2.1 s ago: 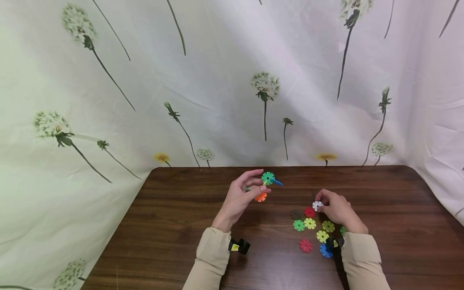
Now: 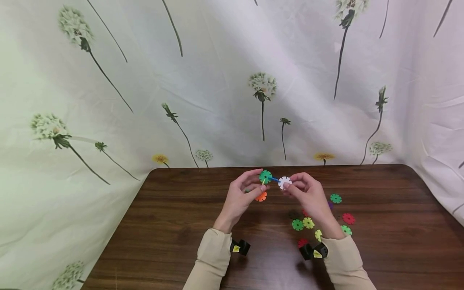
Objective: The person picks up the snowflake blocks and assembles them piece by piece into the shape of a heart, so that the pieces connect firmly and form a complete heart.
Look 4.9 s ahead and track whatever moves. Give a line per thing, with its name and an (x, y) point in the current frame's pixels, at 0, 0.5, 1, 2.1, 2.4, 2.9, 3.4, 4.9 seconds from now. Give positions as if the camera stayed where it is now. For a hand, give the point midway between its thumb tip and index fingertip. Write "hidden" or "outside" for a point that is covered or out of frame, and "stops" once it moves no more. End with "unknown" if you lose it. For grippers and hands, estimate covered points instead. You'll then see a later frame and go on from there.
right hand: (277, 182) (274, 183) (272, 184) (298, 174) (307, 179) (301, 207) (298, 211) (299, 206)

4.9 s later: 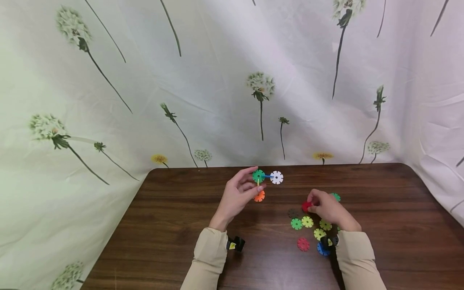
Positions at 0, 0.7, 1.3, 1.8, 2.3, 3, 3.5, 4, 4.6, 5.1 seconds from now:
multicolored snowflake block assembly: (259, 184) (259, 187) (261, 188) (260, 190) (256, 191) (258, 192) (258, 194) (254, 192) (250, 191) (250, 192)
white snowflake block: (276, 177) (275, 175) (277, 177) (273, 177) (271, 178) (272, 178) (272, 180) (268, 179) (264, 176) (264, 176)
red snowflake block: (307, 207) (290, 183) (287, 182) (283, 182) (280, 184) (281, 183) (280, 184) (277, 183) (272, 180) (271, 180)
right hand: (298, 205) (283, 185) (279, 186) (274, 186) (271, 186) (272, 185) (270, 185) (267, 187) (288, 179) (283, 211)

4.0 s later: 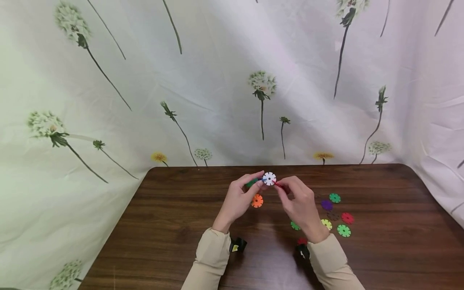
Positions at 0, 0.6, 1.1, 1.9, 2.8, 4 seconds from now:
brown snowflake block: (293, 213) (293, 213) (293, 213) (293, 213) (292, 193) (284, 186)
right hand: (267, 187) (289, 179) (283, 211) (284, 214) (279, 193) (275, 185)

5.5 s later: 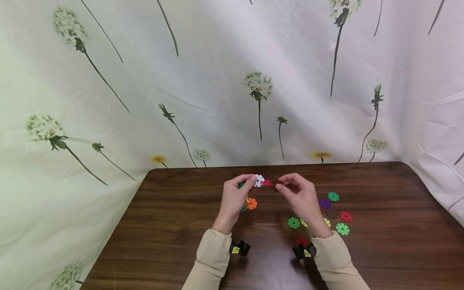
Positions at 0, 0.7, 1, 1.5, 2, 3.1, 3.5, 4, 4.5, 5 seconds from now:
white snowflake block: (258, 180) (259, 179) (260, 181) (256, 179) (253, 177) stops
red snowflake block: (268, 183) (268, 183) (269, 183) (265, 180) (261, 179) stops
brown snowflake block: (278, 185) (277, 186) (279, 184) (274, 180) (270, 179) stops
dark brown snowflake block: hidden hidden hidden hidden hidden (310, 188) (292, 178) (287, 178) (283, 180) (280, 181)
left hand: (248, 177) (249, 176) (251, 179) (246, 176) (243, 175) stops
right hand: (268, 183) (267, 183) (269, 181) (292, 174) (305, 186) (300, 188) (285, 179) (279, 180) (273, 181) (272, 182)

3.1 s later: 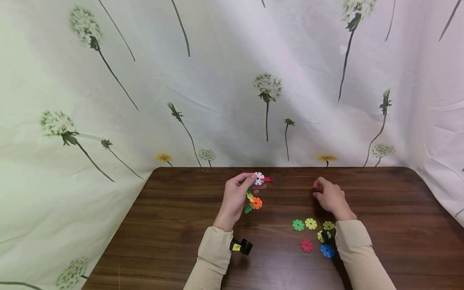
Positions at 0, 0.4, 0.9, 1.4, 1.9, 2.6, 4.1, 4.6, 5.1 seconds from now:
dark brown snowflake block: (315, 190) (299, 179) (294, 180) (290, 181) (287, 183) (284, 185) (283, 183) (282, 180) (281, 177)
right hand: (305, 190) (292, 181) (286, 182) (280, 183) (279, 184) (278, 186) (274, 184) (282, 180) (328, 169)

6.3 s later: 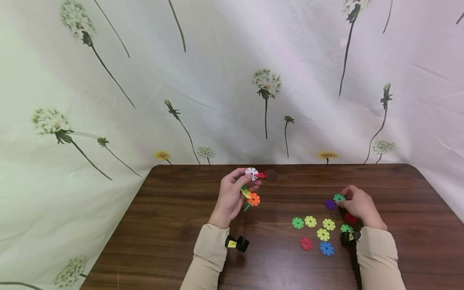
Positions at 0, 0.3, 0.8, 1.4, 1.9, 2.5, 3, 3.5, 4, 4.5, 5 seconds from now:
green snowflake block: (339, 198) (338, 197) (324, 176) (301, 182) (297, 182) (295, 185) (297, 184) (294, 184) stops
right hand: (332, 198) (331, 197) (315, 176) (292, 181) (288, 182) (285, 184) (286, 182) (284, 184) (281, 184) (292, 174) (328, 172)

